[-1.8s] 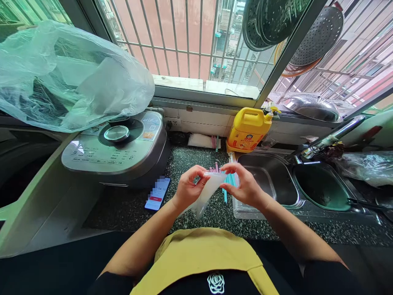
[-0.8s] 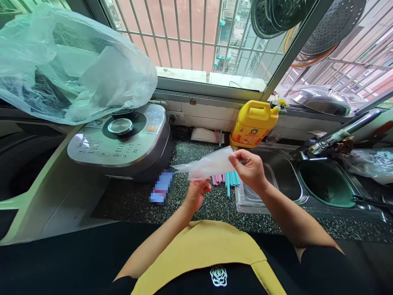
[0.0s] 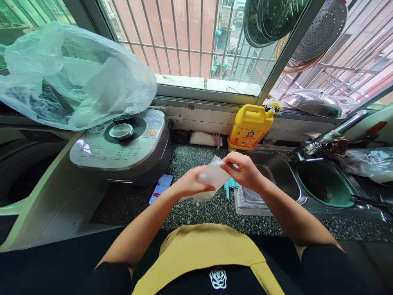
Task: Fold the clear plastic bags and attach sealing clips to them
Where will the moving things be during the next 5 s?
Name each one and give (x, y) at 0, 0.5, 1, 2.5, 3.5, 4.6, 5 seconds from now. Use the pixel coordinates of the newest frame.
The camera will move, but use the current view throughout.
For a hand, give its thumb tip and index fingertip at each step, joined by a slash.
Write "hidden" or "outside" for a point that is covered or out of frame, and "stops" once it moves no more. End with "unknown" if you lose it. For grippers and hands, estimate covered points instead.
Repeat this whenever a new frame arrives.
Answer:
clear plastic bag: (211, 177) (205, 189) (203, 181) (200, 201) (200, 191) (194, 195) (197, 184)
left hand: (215, 187)/(212, 175) (215, 174)/(213, 166) (198, 152)/(194, 158) (205, 189)/(206, 189) (196, 194)/(203, 196) (192, 189)/(197, 190) (199, 174)/(201, 176)
right hand: (221, 164)/(224, 169) (214, 170)/(218, 174) (208, 189)/(209, 198) (206, 186)/(207, 188) (207, 187)/(206, 192) (215, 173)/(216, 176) (216, 179)/(214, 180)

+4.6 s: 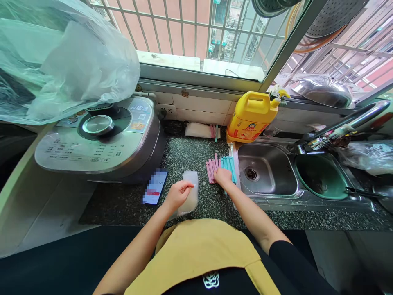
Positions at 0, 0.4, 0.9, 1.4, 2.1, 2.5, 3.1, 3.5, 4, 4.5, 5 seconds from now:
clear plastic bag: (190, 193) (193, 183) (199, 188) (199, 185) (197, 191) (198, 194) (199, 193) (199, 193) (199, 193) (197, 190) (197, 189)
pink sealing clip: hidden (209, 171) (205, 178) (210, 174) (204, 177) (206, 175) (205, 175) (205, 175) (204, 173) (223, 170) (223, 172)
left hand: (188, 188)/(194, 188) (196, 173)/(198, 175) (202, 172)/(201, 177) (203, 178)/(202, 178) (197, 169)/(200, 176) (191, 166)/(197, 177) (190, 162)/(196, 177) (191, 162)/(195, 177) (190, 161)/(194, 176) (181, 159)/(191, 173) (186, 162)/(192, 174)
right hand: (213, 168)/(214, 171) (214, 177)/(212, 178) (213, 182)/(211, 182) (216, 172)/(215, 169) (213, 181)/(210, 178) (216, 179)/(214, 176) (215, 183)/(211, 178) (215, 182)/(210, 177) (212, 176)/(208, 172) (231, 170)/(226, 167) (222, 170)/(220, 170)

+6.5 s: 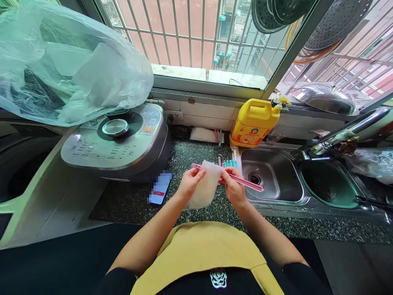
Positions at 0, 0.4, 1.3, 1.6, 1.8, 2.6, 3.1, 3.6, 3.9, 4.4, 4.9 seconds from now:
clear plastic bag: (204, 186) (205, 186) (207, 187) (205, 193) (206, 187) (208, 187) (209, 189) (208, 194) (209, 196) (212, 193) (210, 192)
pink sealing clip: (228, 175) (226, 174) (226, 178) (226, 177) (228, 176) (227, 178) (226, 177) (213, 178) stops
left hand: (207, 170)/(206, 173) (204, 170)/(203, 171) (205, 174)/(206, 175) (215, 191)/(212, 187) (212, 184)/(212, 182) (205, 172)/(208, 179) (208, 173)/(207, 175) (208, 177)/(207, 178) (210, 181)/(211, 180) (201, 178)/(204, 177) (187, 177)/(191, 174)
right hand: (222, 170)/(223, 172) (226, 174)/(226, 165) (220, 177)/(218, 174) (220, 175)/(220, 179) (221, 175)/(221, 178) (223, 175)/(223, 179) (224, 182)/(223, 171) (223, 177)/(224, 166) (222, 177)/(221, 175) (222, 179)/(221, 176) (221, 180)/(219, 177)

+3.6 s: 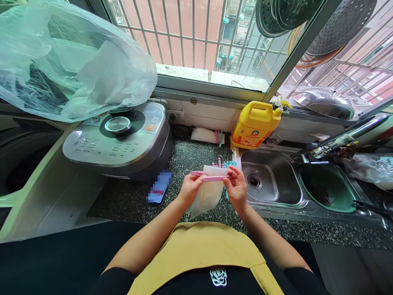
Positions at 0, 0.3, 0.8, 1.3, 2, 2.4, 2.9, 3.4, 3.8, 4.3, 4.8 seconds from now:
clear plastic bag: (208, 193) (209, 196) (212, 193) (210, 192) (209, 181) (207, 188) (205, 193) (213, 177) (212, 171) (214, 175) (210, 174)
pink sealing clip: (213, 178) (215, 176) (217, 177) (215, 177) (213, 178) (212, 180) (215, 169) (224, 158) (213, 163) (211, 148) (204, 146)
left hand: (209, 177)/(208, 178) (211, 181)/(211, 180) (201, 178)/(205, 177) (187, 177)/(192, 174) (205, 178)/(203, 179) (205, 178)/(202, 181) (209, 183)/(208, 184) (207, 190)/(206, 186) (209, 173)/(208, 157) (211, 149)/(209, 149) (208, 148)/(206, 147)
right hand: (223, 178)/(224, 167) (222, 178)/(221, 175) (223, 180)/(221, 176) (221, 181)/(219, 178) (220, 181)/(220, 184) (220, 181)/(219, 184) (224, 172)/(224, 176) (234, 161)/(232, 162) (221, 164)/(222, 166) (220, 174)/(217, 179) (220, 185)/(213, 182)

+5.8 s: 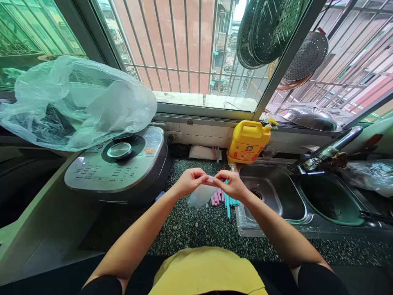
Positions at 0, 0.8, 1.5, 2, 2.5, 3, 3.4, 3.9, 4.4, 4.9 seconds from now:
clear plastic bag: (202, 193) (190, 199) (203, 152) (205, 155) (204, 153) (202, 152) (201, 152) stops
pink sealing clip: (209, 182) (199, 190) (215, 155) (214, 157) (213, 152) hidden hidden hidden hidden hidden
clear plastic bag: hidden hidden hidden hidden hidden hidden hidden (98, 137) (99, 137) (155, 170)
left hand: (210, 177)/(208, 183) (183, 201)/(184, 201) (192, 146)/(191, 145) (200, 155)/(202, 153) (199, 157)/(202, 153) (192, 129)/(192, 125) (104, 131)/(108, 135) (81, 126)/(90, 128) (87, 117)/(85, 128) (127, 151)/(133, 158)
right hand: (212, 180)/(214, 184) (201, 188)/(204, 193) (215, 150)/(215, 154) (215, 154)/(216, 151) (214, 156)/(210, 153) (198, 144)/(196, 142) (143, 134)/(145, 138) (91, 127)/(96, 130) (108, 127)/(117, 132) (175, 174)/(180, 182)

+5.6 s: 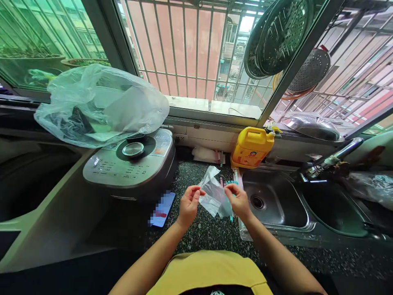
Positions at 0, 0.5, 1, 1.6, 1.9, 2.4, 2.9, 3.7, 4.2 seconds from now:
clear plastic bag: (214, 193) (221, 192) (242, 202) (208, 191) (195, 196) (181, 210) (173, 209) (216, 191) (209, 198)
left hand: (200, 191)/(200, 189) (195, 205)/(194, 204) (229, 189)/(225, 190) (206, 176)/(202, 179) (188, 172)/(184, 175) (187, 183)/(182, 187) (175, 190)/(174, 191) (181, 201)/(182, 203) (182, 210)/(181, 203)
right hand: (222, 188)/(223, 191) (250, 185)/(251, 189) (268, 184)/(269, 188) (252, 162)/(242, 160) (222, 188)/(212, 191) (231, 169)/(233, 165) (197, 167)/(201, 167) (249, 188)/(250, 187) (224, 202)/(226, 205)

